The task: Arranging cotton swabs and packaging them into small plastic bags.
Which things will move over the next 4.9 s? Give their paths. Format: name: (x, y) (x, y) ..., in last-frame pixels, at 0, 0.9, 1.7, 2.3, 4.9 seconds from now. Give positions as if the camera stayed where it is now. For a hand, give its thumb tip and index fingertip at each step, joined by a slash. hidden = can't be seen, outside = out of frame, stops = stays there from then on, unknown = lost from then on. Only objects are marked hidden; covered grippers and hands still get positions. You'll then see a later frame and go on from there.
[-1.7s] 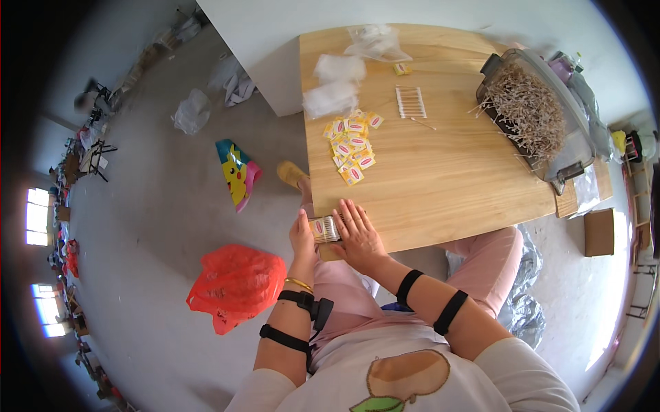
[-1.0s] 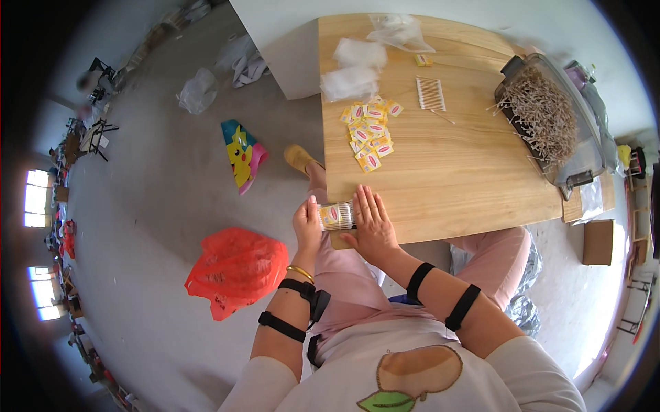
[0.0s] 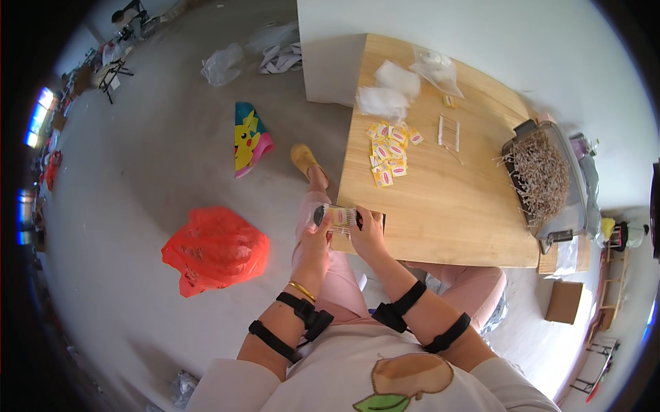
small labeled plastic bag of cotton swabs: (339, 218) (325, 215) (314, 210) (446, 247) (456, 264)
left hand: (327, 212)/(326, 212) (328, 212)/(326, 213) (303, 217)/(312, 204) (447, 248)/(448, 229) (410, 271)/(410, 264)
right hand: (350, 226)/(354, 205) (346, 227)/(339, 220) (342, 212)/(341, 211) (477, 246)/(473, 233) (479, 259)/(477, 257)

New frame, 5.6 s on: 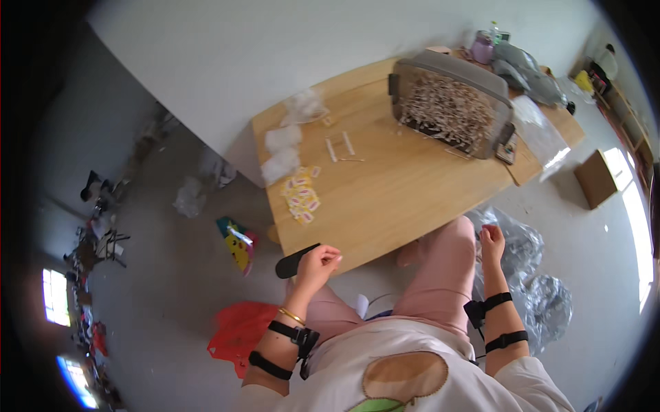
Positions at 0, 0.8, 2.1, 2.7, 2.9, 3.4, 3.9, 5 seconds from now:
small empty clear plastic bag: hidden (270, 169) (297, 207) (300, 241) (301, 249) (306, 258) (306, 259) (290, 293)
left hand: (339, 259)/(336, 256) (289, 172)/(275, 161) (290, 212)/(287, 213) (302, 239)/(306, 248) (298, 246)/(307, 253) (318, 261)/(289, 232) (327, 270)/(296, 246) (303, 299)/(283, 281)
right hand: (482, 230)/(481, 228) (380, 214)/(383, 193) (324, 196)/(322, 200) (305, 244)/(313, 244) (305, 251)/(312, 251) (314, 252)/(319, 250) (317, 252)/(322, 249) unknown

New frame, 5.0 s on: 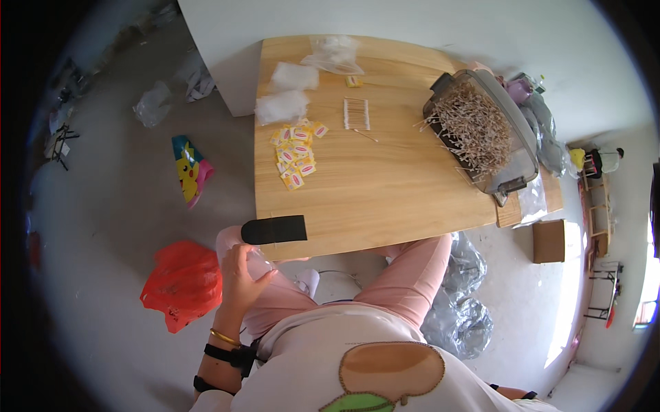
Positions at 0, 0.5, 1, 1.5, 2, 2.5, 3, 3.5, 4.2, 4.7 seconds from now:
small empty clear plastic bag: (259, 265) (261, 261) (261, 260) (258, 259) (244, 256) (230, 237) (255, 229) stops
left hand: (271, 273)/(255, 249) (273, 271)/(258, 247) (276, 269)/(260, 248) (274, 267)/(257, 247) (257, 263)/(240, 242) (240, 247)/(231, 224) (259, 241)/(253, 215) (286, 228)/(272, 201) (351, 216)/(348, 184) (349, 220)/(350, 190)

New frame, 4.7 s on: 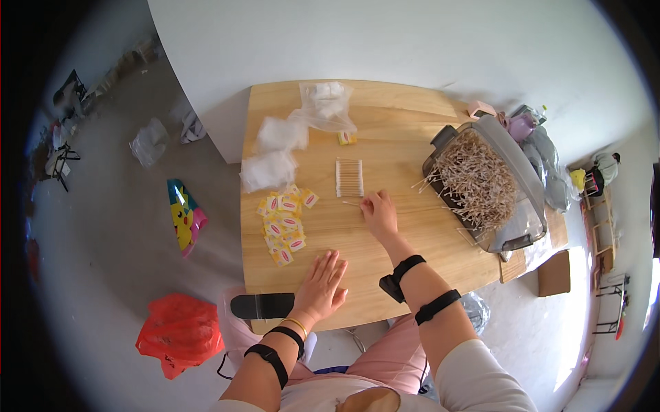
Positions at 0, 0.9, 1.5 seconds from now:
right hand: (364, 207)/(365, 200) (355, 191)/(356, 186) (350, 189)/(352, 187)

